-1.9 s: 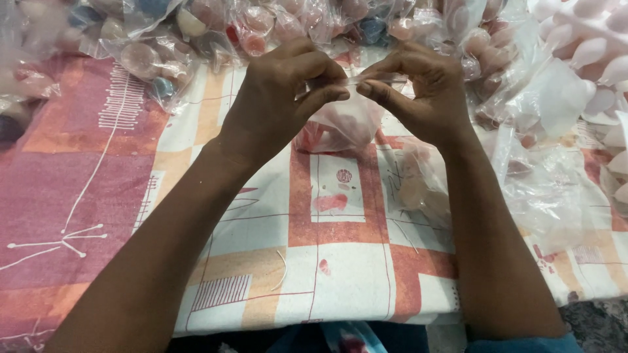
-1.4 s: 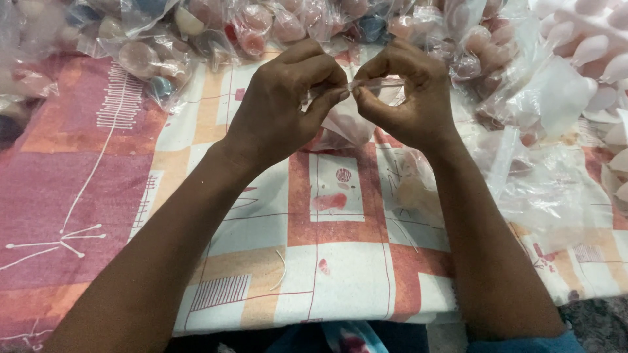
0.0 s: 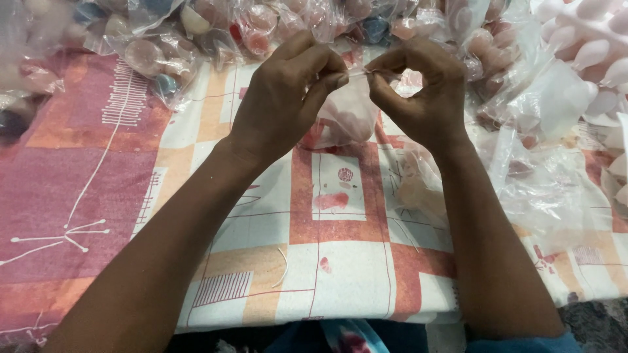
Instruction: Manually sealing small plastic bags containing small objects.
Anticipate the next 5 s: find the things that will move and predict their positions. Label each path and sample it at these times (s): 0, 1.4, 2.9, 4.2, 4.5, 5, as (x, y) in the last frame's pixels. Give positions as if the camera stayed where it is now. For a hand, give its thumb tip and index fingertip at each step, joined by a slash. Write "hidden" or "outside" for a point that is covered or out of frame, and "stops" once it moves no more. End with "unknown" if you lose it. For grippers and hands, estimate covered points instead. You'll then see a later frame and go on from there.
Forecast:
clear zip bag with three red and dark pink pieces: (341, 118) (340, 120) (337, 118) (336, 122) (334, 116) (335, 105)
left hand: (344, 78)/(335, 75) (345, 81)/(338, 78) (339, 78)/(330, 74) (338, 82)/(328, 81) (339, 77)/(326, 66) (316, 54)/(303, 55)
right hand: (376, 74)/(377, 71) (365, 84)/(367, 77) (368, 81)/(369, 77) (358, 86)/(361, 79) (369, 73)/(376, 74) (386, 65)/(386, 58)

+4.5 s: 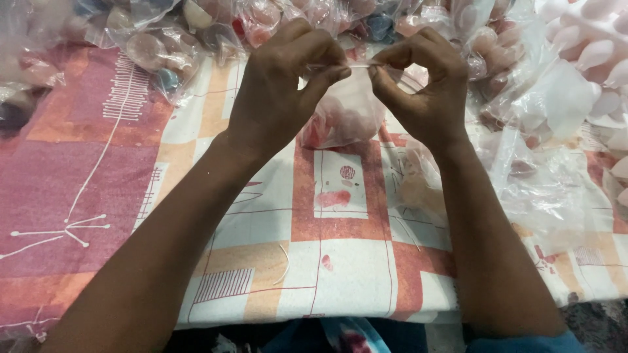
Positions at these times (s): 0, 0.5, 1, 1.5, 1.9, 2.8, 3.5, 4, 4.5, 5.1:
clear zip bag with three red and dark pink pieces: (341, 111) (342, 101) (349, 96) (348, 91) (360, 95) (363, 96) (365, 102) (354, 128) stops
left hand: (348, 71)/(336, 60) (326, 48)/(313, 48) (319, 43)/(303, 44) (312, 38)/(303, 37) (314, 32)/(306, 36) (324, 46)/(320, 41) (329, 69)/(329, 54) (321, 80)/(326, 67) (342, 83)/(312, 79) (336, 94)/(334, 74)
right hand: (378, 68)/(384, 70) (394, 61)/(394, 54) (405, 50)/(408, 48) (408, 47)/(409, 48) (428, 37)/(424, 42) (426, 40)/(422, 39) (414, 60)/(414, 51) (405, 82)/(401, 74) (410, 83)/(407, 84) (388, 89)/(382, 76)

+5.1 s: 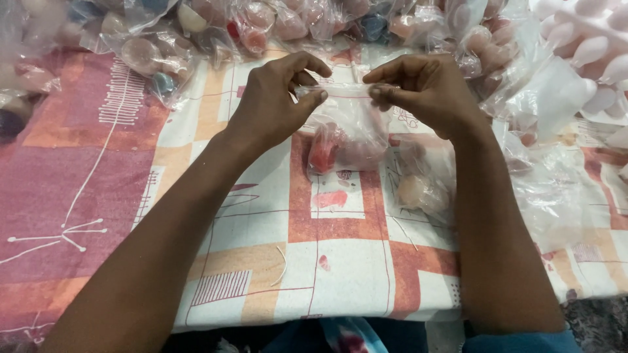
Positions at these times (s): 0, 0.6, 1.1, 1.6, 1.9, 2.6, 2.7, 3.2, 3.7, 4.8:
clear zip bag with three red and dark pink pieces: (346, 132) (344, 133) (344, 135) (342, 136) (342, 139) (350, 145) (350, 144) (341, 170) (391, 199) (429, 245)
left hand: (325, 96)/(323, 76) (326, 101)/(317, 89) (320, 100)/(319, 99) (328, 109)/(323, 86) (331, 117)/(326, 95) (350, 125)/(340, 100) (346, 123)/(332, 95) (358, 114)/(349, 107) (361, 199)/(368, 165) (338, 131)/(334, 122)
right hand: (377, 89)/(371, 77) (378, 86)/(378, 78) (363, 96)/(361, 83) (371, 96)/(367, 85) (373, 100)/(370, 95) (362, 122)/(357, 102) (362, 119)/(355, 103) (374, 145)/(368, 134) (416, 187)/(404, 179) (304, 41)/(310, 15)

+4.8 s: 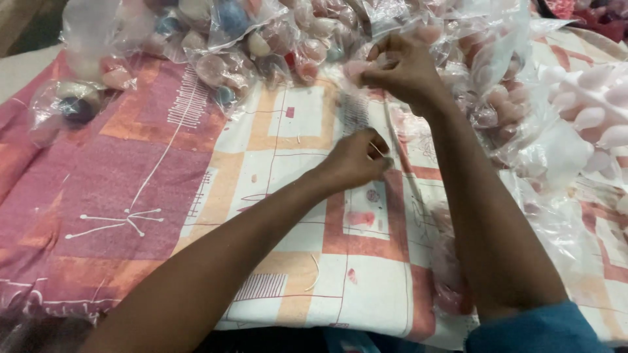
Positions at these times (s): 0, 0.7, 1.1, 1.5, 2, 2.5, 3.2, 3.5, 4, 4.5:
clear zip bag with two pink egg-shaped pieces: (363, 71) (388, 133) (391, 164) (393, 157) (401, 158) (412, 151) (414, 154) (413, 150) (411, 155) (413, 170)
left hand: (392, 167)/(386, 158) (391, 112)/(391, 101) (378, 204)/(405, 147) (391, 144)/(390, 146) (396, 136)/(398, 140) (410, 179)/(407, 130) (406, 161)/(401, 156) (416, 161)/(397, 149) (414, 161)/(398, 132) (416, 156)/(413, 161)
right hand: (368, 84)/(377, 63) (428, 121)/(432, 105) (418, 180)/(411, 154) (425, 164)/(418, 152) (449, 132)/(440, 133) (452, 127)/(442, 131) (442, 131)/(429, 123) (448, 129)/(438, 130) (448, 143)/(443, 134) (427, 168)/(417, 148)

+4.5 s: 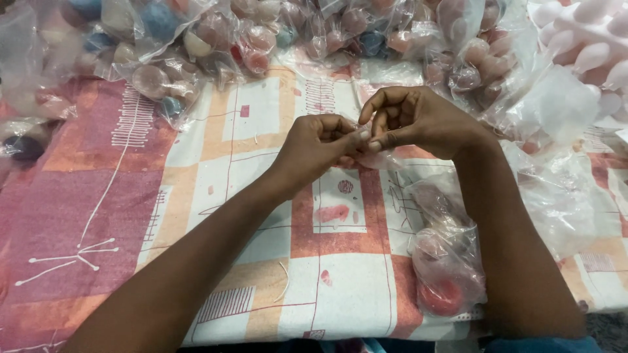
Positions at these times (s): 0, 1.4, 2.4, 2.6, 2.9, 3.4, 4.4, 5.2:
clear zip bag with two pink egg-shaped pieces: (367, 147) (363, 152) (356, 151) (364, 155) (375, 160) (359, 144) (362, 146) (359, 135)
left hand: (362, 133)/(364, 138) (357, 133)/(356, 117) (347, 115)/(351, 127) (354, 119)/(361, 131) (358, 126)/(367, 134) (345, 110)/(343, 125) (358, 141)/(351, 115) (334, 110)/(334, 98)
right hand: (377, 144)/(365, 123) (372, 144)/(367, 147) (360, 130)/(358, 120) (370, 130)/(365, 113) (379, 127)/(372, 112) (368, 118)/(364, 125) (385, 108)/(396, 122) (405, 116)/(401, 96)

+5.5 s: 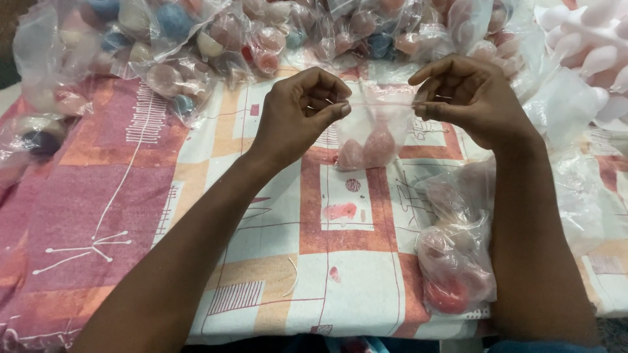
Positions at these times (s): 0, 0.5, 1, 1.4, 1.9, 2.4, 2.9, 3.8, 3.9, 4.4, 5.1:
clear zip bag with two pink egg-shaped pieces: (371, 133) (372, 132) (369, 129) (365, 137) (363, 142) (366, 143) (361, 139) (360, 131) (359, 128) (363, 139) (370, 140)
left hand: (349, 108)/(344, 94) (351, 109)/(349, 93) (352, 106)/(349, 89) (360, 115)/(354, 112) (364, 117)/(355, 114) (367, 118)/(359, 114) (363, 106)/(358, 105) (349, 100)/(342, 100) (341, 94)/(336, 99) (366, 120)/(356, 109) (364, 121)/(351, 126)
right hand: (419, 111)/(418, 84) (418, 105)/(422, 91) (407, 106)/(421, 86) (395, 112)/(407, 90) (383, 119)/(391, 93) (375, 119)/(377, 90) (376, 106)/(376, 103) (381, 104)/(393, 95) (391, 96)/(401, 92) (386, 112)/(388, 104) (518, 246)/(526, 249)

